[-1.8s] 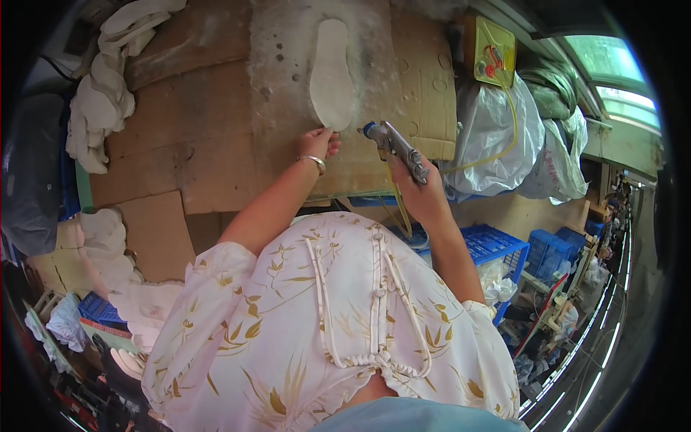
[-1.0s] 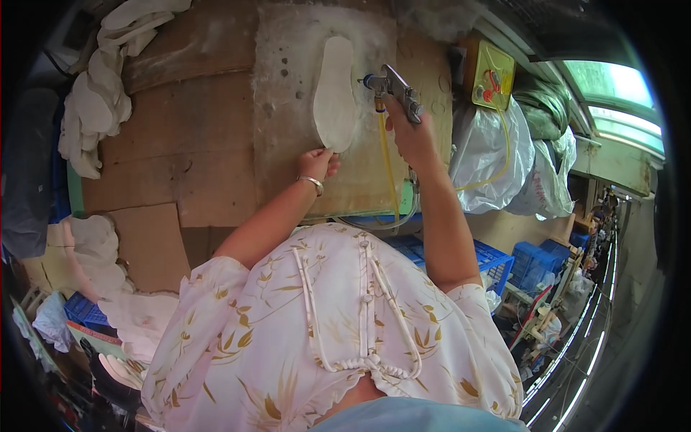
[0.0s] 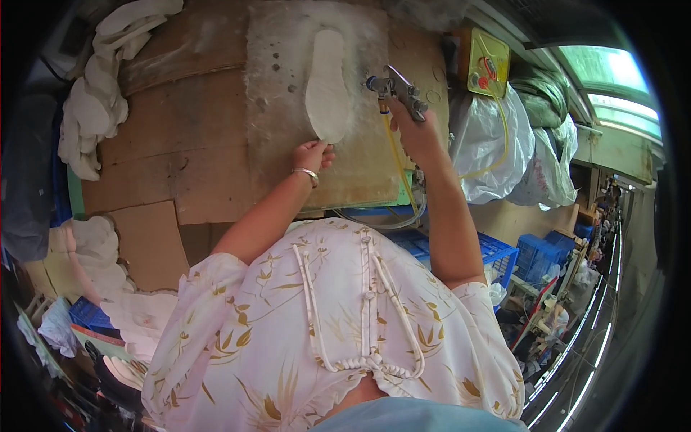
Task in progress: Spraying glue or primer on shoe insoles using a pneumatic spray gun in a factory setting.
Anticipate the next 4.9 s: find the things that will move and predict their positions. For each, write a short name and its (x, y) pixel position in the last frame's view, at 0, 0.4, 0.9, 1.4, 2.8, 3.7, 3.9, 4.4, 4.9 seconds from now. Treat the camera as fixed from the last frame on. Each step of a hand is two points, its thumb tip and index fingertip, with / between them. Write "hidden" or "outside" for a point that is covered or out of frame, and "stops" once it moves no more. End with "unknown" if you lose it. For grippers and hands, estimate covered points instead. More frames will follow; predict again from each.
metal pneumatic spray gun: (398, 91) (401, 128) (391, 160) (392, 95) (364, 126) (331, 149) (334, 146) (357, 142) (358, 144)
white shoe insole: (328, 86) (328, 87) (328, 87) (328, 88) (89, 251) (153, 288) stops
white shoe insole: hidden hidden hidden hidden (89, 113) (89, 113) (89, 113) (89, 113) (80, 99)
left hand: (325, 141)/(325, 144) (324, 139)/(325, 142) (324, 139)/(325, 140) (325, 140)/(326, 142) (94, 277)/(96, 277) (190, 283)/(190, 278) (204, 264)/(205, 259) (112, 126)/(116, 129) (84, 106)/(86, 108)
right hand: (392, 102)/(396, 122) (394, 143)/(398, 154) (386, 174)/(388, 177) (384, 112)/(387, 123) (373, 139)/(364, 139) (339, 160)/(335, 159) (343, 158)/(339, 158) (361, 151)/(354, 150) (356, 155)/(351, 162)

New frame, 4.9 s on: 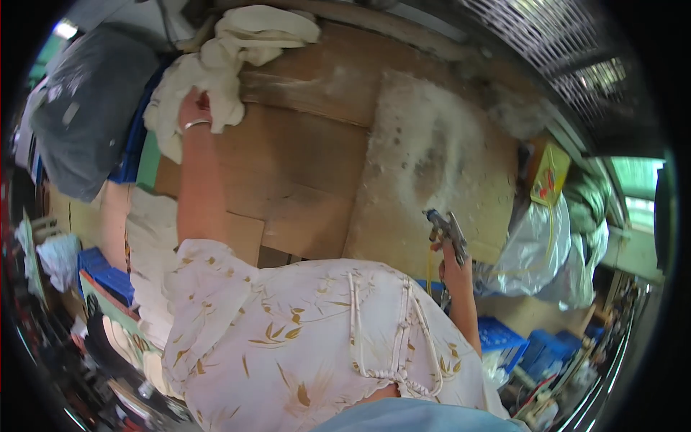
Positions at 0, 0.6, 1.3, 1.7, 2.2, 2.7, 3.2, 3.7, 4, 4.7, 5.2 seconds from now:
metal pneumatic spray gun: (449, 233) (473, 270) (496, 290) (457, 276) (453, 258) (468, 225) (480, 184) (492, 174) (483, 196) (468, 250) (472, 229)
white shoe insole: (194, 78) (434, 67) (421, 172) stops
left hand: (194, 87)/(195, 89) (412, 72)/(414, 68) (406, 217)/(403, 216) stops
right hand: (447, 242)/(439, 245) (466, 278)/(458, 278) (491, 300)/(481, 295) (452, 289)/(453, 285) (449, 270)/(450, 270) (462, 235)/(461, 240) (472, 194)/(467, 203) (485, 179)/(480, 191) (476, 205)/(471, 215) (461, 259)/(462, 266) (465, 241)/(464, 247)

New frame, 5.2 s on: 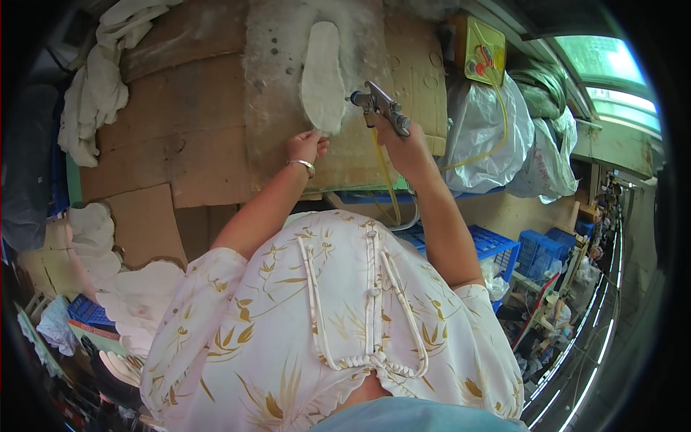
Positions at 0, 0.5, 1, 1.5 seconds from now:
metal pneumatic spray gun: (381, 106) (394, 49) (432, 102) (376, 97)
white shoe insole: (323, 79) (325, 79) (315, 53) (97, 178)
left hand: (318, 132)/(319, 133) (321, 132)/(322, 134) (303, 78)/(306, 75) (106, 212)/(103, 204)
right hand: (375, 121)/(381, 130) (385, 61)/(385, 75) (440, 116)/(425, 116) (387, 105)/(377, 113)

